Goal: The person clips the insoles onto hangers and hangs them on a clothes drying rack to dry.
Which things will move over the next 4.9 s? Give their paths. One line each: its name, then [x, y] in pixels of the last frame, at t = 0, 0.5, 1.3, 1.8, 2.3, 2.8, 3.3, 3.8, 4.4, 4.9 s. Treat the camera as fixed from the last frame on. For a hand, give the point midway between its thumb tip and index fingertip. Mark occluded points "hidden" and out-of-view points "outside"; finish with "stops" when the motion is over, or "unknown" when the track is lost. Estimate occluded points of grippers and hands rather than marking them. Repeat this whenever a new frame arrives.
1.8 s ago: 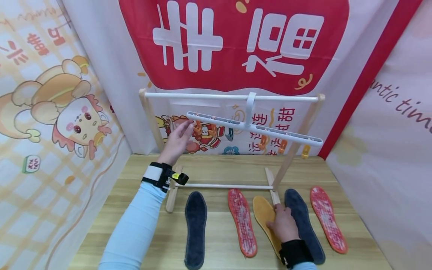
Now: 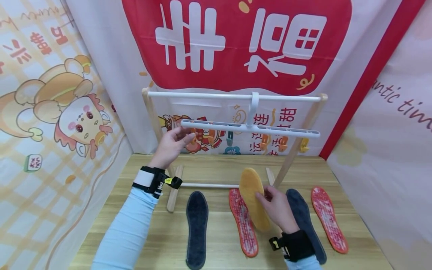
yellow insole: [254, 199] [242, 193] [222, 188] [207, 179] [200, 177] [198, 175] [197, 175] [194, 174] [192, 174] [188, 168]
pale blue clip hanger: [251, 128] [247, 129] [236, 124] stops
left hand: [191, 132] [186, 133] [178, 136] [180, 139] stops
right hand: [253, 191] [240, 185] [221, 180] [207, 174] [200, 172] [199, 171] [197, 170] [195, 168] [193, 169] [190, 166]

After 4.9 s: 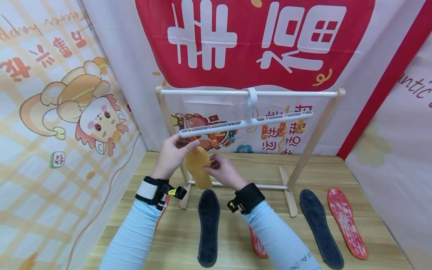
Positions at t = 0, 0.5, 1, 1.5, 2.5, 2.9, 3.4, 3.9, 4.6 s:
yellow insole: [200, 167] [200, 164] [206, 165] [214, 165] [217, 168] stops
red patterned insole: [257, 241] [257, 241] [257, 241] [257, 241] [257, 241] [257, 241] [257, 241] [257, 241] [255, 217]
left hand: [193, 139] [194, 138] [197, 138] [196, 140] [203, 195] [214, 212] [220, 222] [222, 220] [213, 187]
right hand: [202, 165] [216, 166] [237, 178] [256, 193] [271, 214] [267, 216] [262, 209] [250, 193] [246, 195]

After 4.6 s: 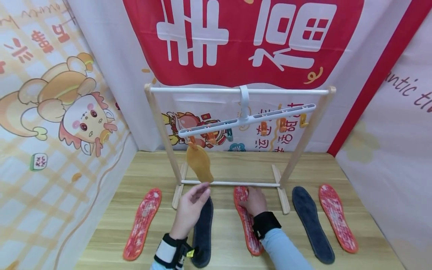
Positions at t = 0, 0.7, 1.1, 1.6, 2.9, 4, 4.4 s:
red patterned insole: [247, 221] [249, 225] [250, 215] [247, 208] [224, 183] [220, 174] [221, 175]
pale blue clip hanger: [245, 121] [245, 121] [245, 121] [243, 122] [239, 128] stops
left hand: [206, 186] [202, 150] [209, 138] [207, 134] [200, 135] stops
right hand: [239, 193] [245, 195] [246, 188] [243, 188] [221, 168] [215, 159] [215, 159]

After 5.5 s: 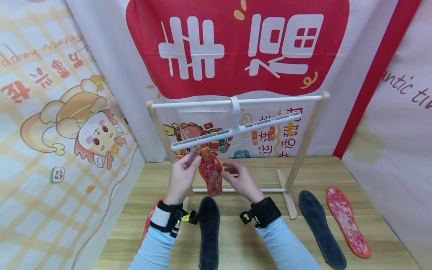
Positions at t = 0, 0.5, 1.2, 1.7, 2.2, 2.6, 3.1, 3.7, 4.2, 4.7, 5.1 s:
red patterned insole: [211, 173] [217, 165] stops
dark navy insole: [321, 229] [321, 229] [321, 229] [321, 229] [321, 229] [311, 219] [309, 217] [315, 222] [314, 212] [293, 200] [275, 196]
left hand: [196, 151] [199, 154] [204, 160] [206, 193] [220, 225] [223, 226] [224, 219] [216, 176] [218, 149] [219, 139] [223, 137]
right hand: [219, 168] [239, 176] [289, 188] [319, 205] [318, 211] [312, 208] [310, 206] [318, 207] [320, 198] [301, 193] [280, 189]

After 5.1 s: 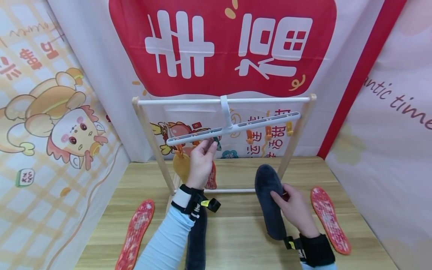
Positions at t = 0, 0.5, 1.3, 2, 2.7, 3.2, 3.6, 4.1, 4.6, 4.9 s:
dark navy insole: [270, 202] [249, 197] [224, 187] [218, 183] [216, 180] [215, 177] [217, 174] [216, 169] stops
pale blue clip hanger: [230, 129] [225, 132] [216, 133] [217, 134] [219, 131] [220, 131] stops
left hand: [212, 138] [207, 139] [200, 139] [201, 138] [203, 138] [203, 140] [202, 142] [200, 146] [192, 162] [188, 181]
right hand: [269, 191] [247, 189] [226, 179] [218, 174] [216, 171] [215, 170] [219, 170] [230, 175] [244, 182] [258, 196]

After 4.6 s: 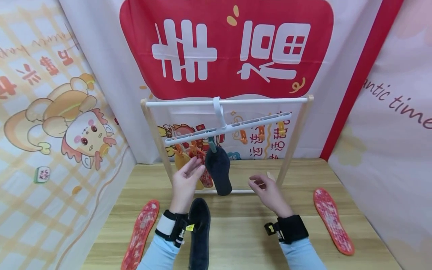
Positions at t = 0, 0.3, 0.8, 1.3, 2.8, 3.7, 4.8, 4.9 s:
red patterned insole: [333, 221] [333, 221] [333, 221] [333, 221] [329, 218] [324, 212] [291, 211] [287, 212]
left hand: [196, 161] [192, 179] [191, 205] [195, 218] [214, 234] [212, 230] [219, 175] [221, 167]
right hand: [246, 181] [260, 195] [280, 209] [304, 214] [322, 202] [326, 193] [291, 198] [288, 198]

